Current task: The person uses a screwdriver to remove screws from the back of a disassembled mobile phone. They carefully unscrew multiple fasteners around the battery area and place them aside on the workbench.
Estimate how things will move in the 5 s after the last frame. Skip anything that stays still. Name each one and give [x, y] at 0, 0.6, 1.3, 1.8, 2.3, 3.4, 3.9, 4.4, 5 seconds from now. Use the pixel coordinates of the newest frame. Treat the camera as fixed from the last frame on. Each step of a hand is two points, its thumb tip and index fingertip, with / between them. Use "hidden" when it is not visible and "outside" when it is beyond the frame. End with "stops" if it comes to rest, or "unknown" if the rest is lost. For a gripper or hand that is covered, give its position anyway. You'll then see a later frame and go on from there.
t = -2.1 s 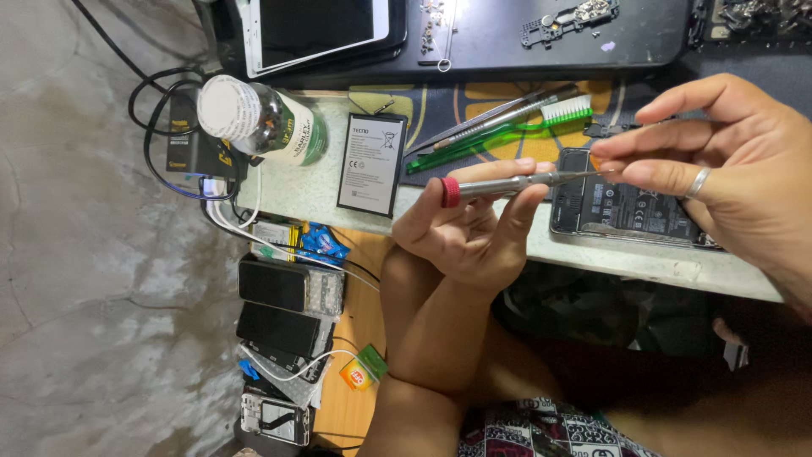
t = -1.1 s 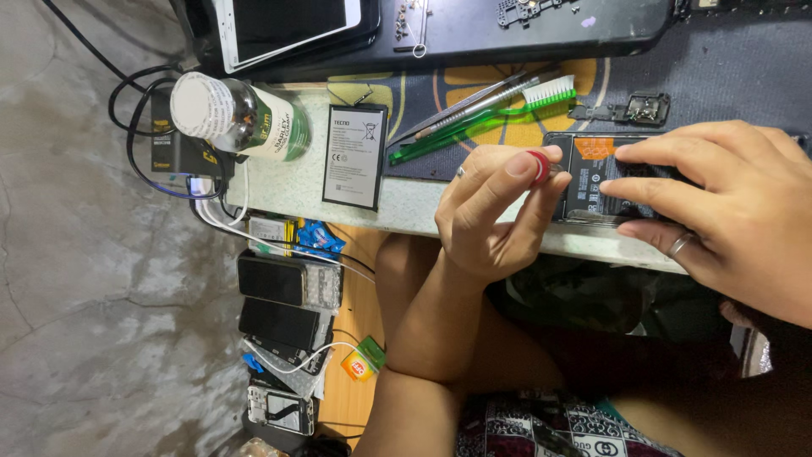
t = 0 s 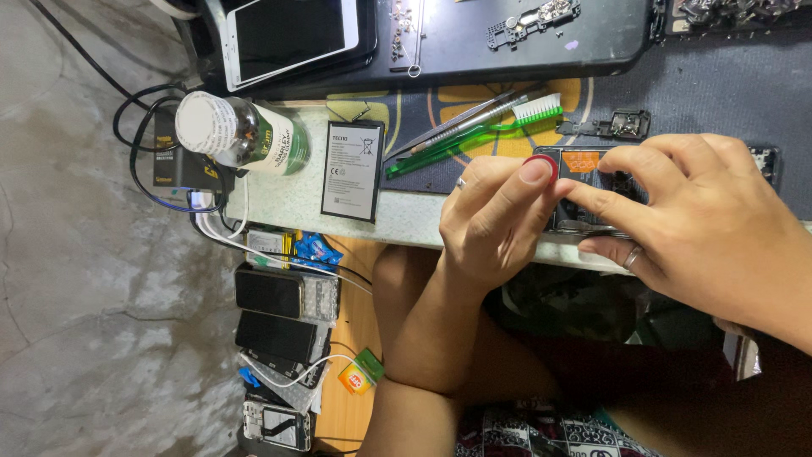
silver precision screwdriver with red cap: [547, 170] [555, 168] [553, 170] [558, 168] [560, 161] [555, 171] [523, 160] [482, 170] [472, 173]
left hand: [565, 180]/[534, 165] [561, 177]/[545, 154] [572, 181]/[541, 149] [576, 182]/[546, 152] [554, 180]/[544, 149] [566, 182]/[535, 160] [546, 172]/[495, 140] [514, 179]/[425, 158] [510, 182]/[419, 158]
right hand: [585, 252]/[573, 189] [587, 252]/[571, 187] [584, 248]/[572, 189] [587, 252]/[574, 188] [584, 246]/[570, 184] [585, 245]/[576, 188] [587, 247]/[576, 183] [569, 203]/[568, 174] [652, 128]/[660, 129]

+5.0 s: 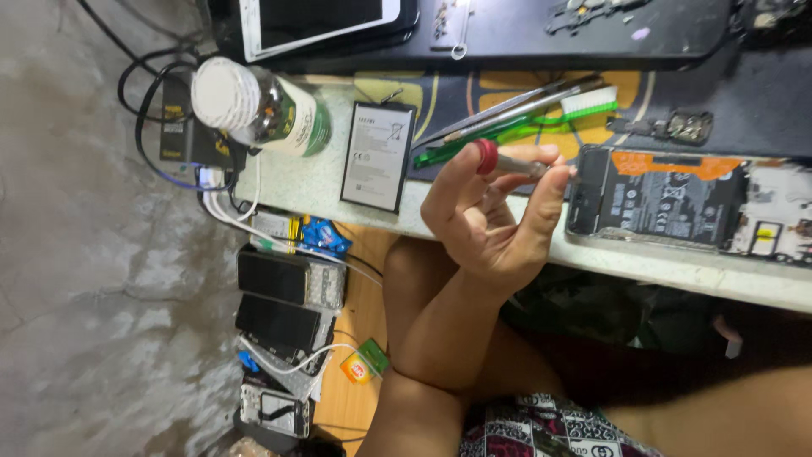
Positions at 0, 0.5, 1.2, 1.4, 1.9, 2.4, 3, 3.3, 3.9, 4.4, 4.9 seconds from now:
silver precision screwdriver with red cap: [520, 166] [522, 166] [528, 163] [530, 163] [534, 164] [534, 170] [521, 196] [531, 198] [552, 209] [560, 218] [562, 220]
left hand: [557, 178]/[466, 147] [559, 175]/[467, 150] [562, 176]/[471, 147] [563, 176]/[473, 148] [566, 176]/[478, 147] [570, 178]/[483, 151] [551, 205]/[436, 195] [569, 204]/[463, 198] [585, 204]/[488, 221] [590, 205]/[503, 236] [591, 207]/[511, 236]
right hand: [702, 128]/[711, 130] [757, 80]/[756, 86] [688, 130]/[683, 119] [675, 127]/[679, 122] [676, 113]/[699, 113] [664, 166]/[666, 152] [652, 159]/[646, 119] [650, 161]/[647, 120] stops

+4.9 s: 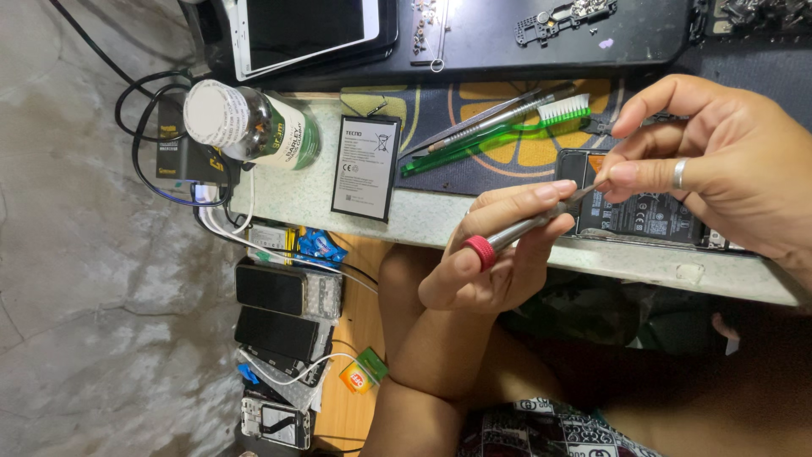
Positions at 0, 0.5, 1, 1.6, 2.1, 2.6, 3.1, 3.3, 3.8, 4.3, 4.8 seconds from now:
silver precision screwdriver with red cap: [528, 225] [517, 204] [509, 202] [497, 185] [540, 162] [547, 159] [569, 121] [601, 107] [565, 129] [612, 120] [605, 112]
left hand: [559, 212]/[476, 241] [559, 206]/[462, 203] [557, 203]/[455, 207] [539, 187]/[440, 182] [558, 167]/[526, 151] [564, 166]/[537, 150] [596, 145]/[575, 105] [594, 129]/[594, 94] [591, 139]/[559, 94] [606, 144]/[608, 102] [610, 145]/[598, 103]
right hand: [624, 166]/[623, 131] [623, 159]/[634, 130] [625, 154]/[623, 123] [656, 137]/[654, 110] [656, 187]/[642, 165] [646, 193]/[628, 176] [647, 216]/[589, 182] [652, 214]/[585, 182] [653, 207]/[592, 175] [658, 217]/[593, 172] [665, 211]/[610, 177]

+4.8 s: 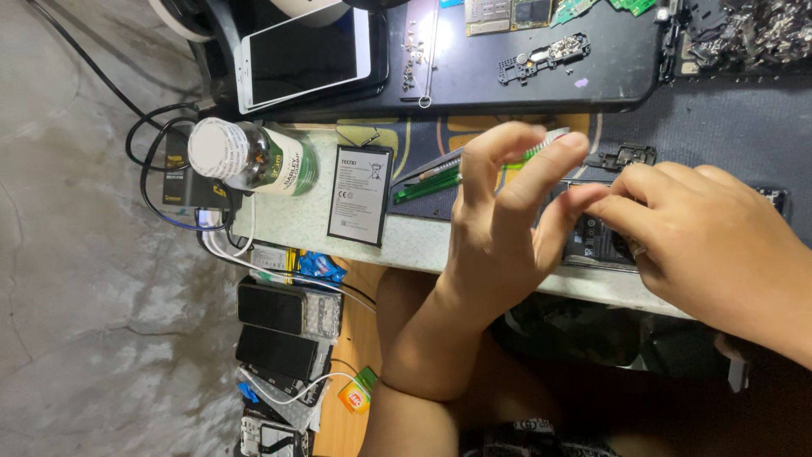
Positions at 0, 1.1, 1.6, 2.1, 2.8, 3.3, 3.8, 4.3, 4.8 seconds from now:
silver precision screwdriver with red cap: [567, 155] [580, 147] [563, 149] [564, 155] [579, 153] [543, 152] [535, 162] [487, 233] [533, 244]
left hand: [577, 182]/[556, 150] [569, 163]/[563, 130] [561, 165]/[551, 126] [582, 169]/[562, 125] [563, 169]/[564, 134] [554, 160]/[527, 125] [547, 171]/[511, 137] [527, 240]/[423, 239] [574, 250]/[484, 245]
right hand: [644, 238]/[591, 205] [638, 233]/[577, 202] [639, 241]/[576, 202] [631, 234]/[587, 209] [625, 250]/[579, 210] [605, 246]/[563, 188] [614, 255]/[554, 200] [667, 168]/[645, 120] [647, 183]/[618, 149]

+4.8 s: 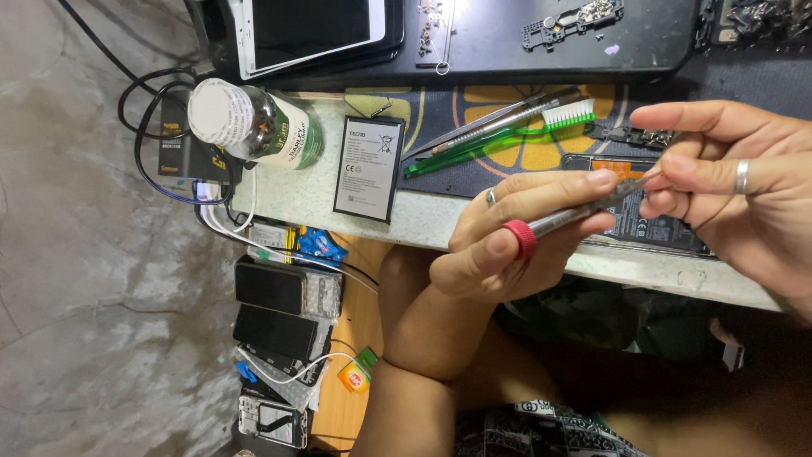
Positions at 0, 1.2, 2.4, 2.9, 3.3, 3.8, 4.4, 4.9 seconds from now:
silver precision screwdriver with red cap: [572, 215] [578, 227] [547, 206] [570, 139] [583, 137] [592, 136] [600, 138] [575, 141]
left hand: [611, 223]/[526, 213] [620, 231]/[546, 234] [586, 207]/[493, 218] [588, 147]/[551, 116] [596, 141]/[564, 115] [602, 144]/[571, 119] [606, 147]/[577, 122] [591, 148]/[547, 120]
right hand: [679, 157]/[647, 121] [674, 155]/[639, 131] [708, 125]/[663, 115] [598, 249]/[586, 191] [596, 251]/[592, 187] [596, 255]/[592, 189] [602, 260]/[594, 187] [610, 239]/[606, 185]

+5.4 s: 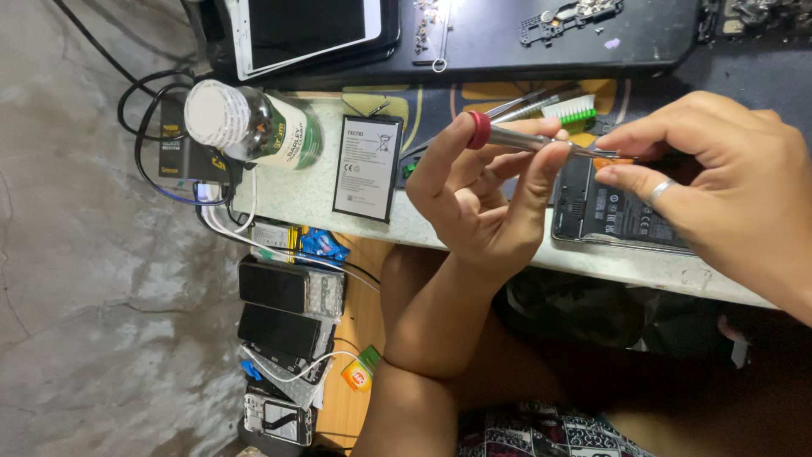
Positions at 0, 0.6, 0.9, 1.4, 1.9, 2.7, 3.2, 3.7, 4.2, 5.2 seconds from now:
silver precision screwdriver with red cap: [527, 141] [537, 153] [565, 161] [574, 170] [565, 167] [564, 168] [565, 164] [541, 168] [539, 171] [575, 141]
left hand: [555, 157]/[465, 124] [567, 165]/[475, 136] [591, 178]/[522, 145] [601, 179]/[551, 154] [593, 179]/[529, 151] [594, 180]/[526, 155] [590, 182]/[526, 147] [577, 185]/[476, 159] [586, 185]/[478, 158] [586, 155]/[552, 119]
right hand: [605, 173]/[608, 145] [614, 172]/[625, 161] [616, 174]/[625, 160] [616, 176]/[629, 161] [616, 175]/[627, 164] [618, 173]/[627, 161] [610, 173]/[624, 162] [614, 181]/[627, 169] [611, 186]/[623, 171] [620, 191]/[620, 160]

